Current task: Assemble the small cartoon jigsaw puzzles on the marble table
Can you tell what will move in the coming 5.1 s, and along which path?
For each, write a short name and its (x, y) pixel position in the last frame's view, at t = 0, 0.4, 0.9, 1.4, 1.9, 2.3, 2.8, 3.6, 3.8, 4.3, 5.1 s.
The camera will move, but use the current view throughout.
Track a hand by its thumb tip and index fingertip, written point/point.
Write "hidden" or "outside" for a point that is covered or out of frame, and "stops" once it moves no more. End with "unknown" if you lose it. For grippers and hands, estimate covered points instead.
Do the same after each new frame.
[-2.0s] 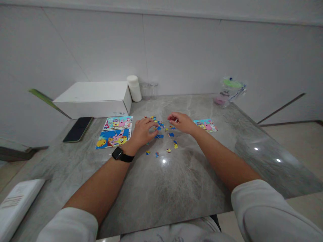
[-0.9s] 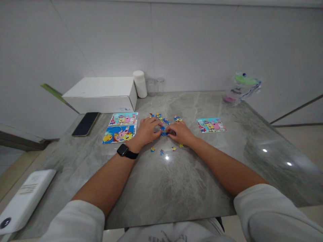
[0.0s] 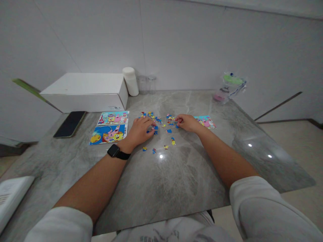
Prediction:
blue puzzle piece: (177, 126) (179, 128) hidden hidden hidden hidden hidden (179, 127) (178, 129) (172, 136) (171, 128)
blue edge puzzle piece: hidden (178, 122) (168, 119) (161, 129) (157, 132) stops
left hand: (153, 131)/(156, 127) (154, 131)/(155, 127) (156, 129)/(158, 125) (158, 131)/(160, 127) (153, 133)/(156, 131) (154, 134)/(155, 134) (154, 134)/(158, 133) (154, 134)/(156, 134) (157, 134)/(157, 133) (171, 151)/(173, 146) (172, 153)/(174, 146)
right hand: (179, 125)/(175, 122) (181, 125)/(178, 124) (169, 120)/(167, 120) (162, 132)/(160, 131) (161, 132)/(160, 133) (160, 134)/(159, 134) (171, 122)/(168, 122) (181, 129)/(178, 127) (180, 129)/(177, 129) (174, 136)/(172, 136) (174, 129)/(170, 127)

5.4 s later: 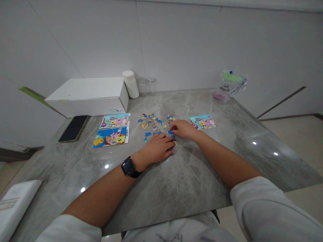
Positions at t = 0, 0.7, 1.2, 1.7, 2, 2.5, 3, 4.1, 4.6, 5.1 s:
left hand: (174, 153)/(176, 147) (173, 153)/(176, 146) (173, 153)/(176, 147) (173, 153)/(175, 146) (173, 152)/(174, 146) (172, 151)/(173, 145) (153, 122)/(154, 120) (144, 123)/(147, 121) stops
right hand: (173, 131)/(171, 131) (172, 132)/(172, 131) (173, 133)/(172, 132) (173, 132)/(171, 132) (172, 132)/(171, 132) (172, 131)/(171, 132) (176, 114)/(174, 114) (179, 119)/(178, 119) (184, 119)/(182, 119) (176, 118)/(177, 117)

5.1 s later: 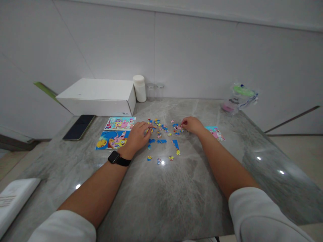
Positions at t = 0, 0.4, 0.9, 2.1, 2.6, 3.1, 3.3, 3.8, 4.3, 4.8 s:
blue and pink puzzle piece: hidden hidden (181, 129) (182, 130) (167, 137) (166, 141) stops
left hand: (151, 130)/(153, 128) (151, 130)/(154, 128) (151, 130)/(153, 128) (157, 138)/(161, 137) (161, 145)/(165, 144) (163, 148)/(166, 146) (163, 148)/(166, 146) (164, 149)/(168, 145) stops
right hand: (182, 126)/(182, 126) (182, 124)/(183, 124) (185, 131)/(181, 130) (185, 132)/(182, 131) (170, 137)/(167, 137) (169, 139)/(168, 140) stops

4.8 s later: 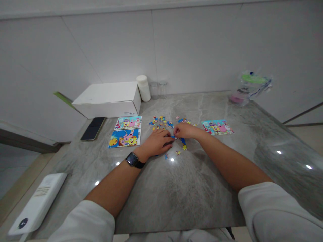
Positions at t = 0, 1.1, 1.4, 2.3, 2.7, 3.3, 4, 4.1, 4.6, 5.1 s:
left hand: (172, 146)/(175, 141) (174, 147)/(176, 142) (174, 147)/(176, 141) (175, 147)/(176, 141) (175, 147)/(176, 141) (177, 149)/(179, 141) (168, 140)/(168, 137) (169, 141)/(169, 138) (169, 140)/(169, 138) (152, 126)/(152, 125)
right hand: (177, 136)/(176, 137) (179, 133)/(178, 133) (177, 135)/(177, 135) (178, 136)/(176, 135) (180, 135)/(177, 134) (181, 138)/(178, 137) (184, 137)/(181, 135) (184, 137)/(180, 136) (183, 137)/(179, 137) (181, 129)/(179, 129)

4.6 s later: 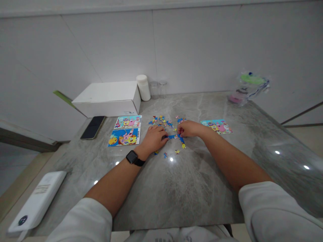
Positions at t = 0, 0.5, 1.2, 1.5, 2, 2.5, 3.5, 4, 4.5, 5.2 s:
blue and white puzzle piece: hidden (151, 124) (157, 132) (155, 139) (152, 142) (158, 150) (169, 160) stops
left hand: (168, 139)/(168, 137) (151, 125)/(152, 124) (156, 137)/(157, 136) (153, 142)/(153, 140) (150, 142)/(150, 142) (156, 153)/(156, 152) (168, 160)/(166, 158) (153, 136)/(153, 136) (153, 129)/(152, 129) (150, 130)/(151, 130)
right hand: (182, 136)/(179, 136) (180, 128)/(179, 128) (178, 130)/(178, 130) (177, 131)/(177, 130) (178, 130)/(178, 130) (169, 152)/(167, 150) (180, 156)/(178, 153) (184, 140)/(183, 141) (181, 136)/(181, 137) (178, 137)/(180, 137)

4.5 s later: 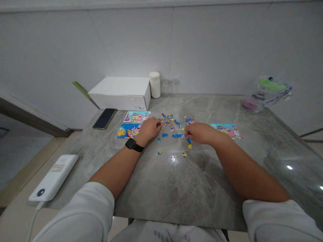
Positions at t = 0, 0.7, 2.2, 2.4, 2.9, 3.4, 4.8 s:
yellow puzzle piece: (162, 124) (161, 125) (171, 122) (173, 120) (174, 122) (174, 122) (163, 133)
left hand: (161, 126)/(160, 125) (157, 126)/(158, 127) (169, 123)/(168, 123) (174, 122)/(171, 122) (174, 123)/(171, 127) (157, 140)/(157, 140) (159, 153)/(160, 149)
right hand: (189, 136)/(188, 137) (185, 137)/(187, 137) (175, 123)/(174, 124) (175, 121)/(175, 123) (174, 121)/(177, 124) (173, 121)/(176, 123) (163, 136)/(165, 138)

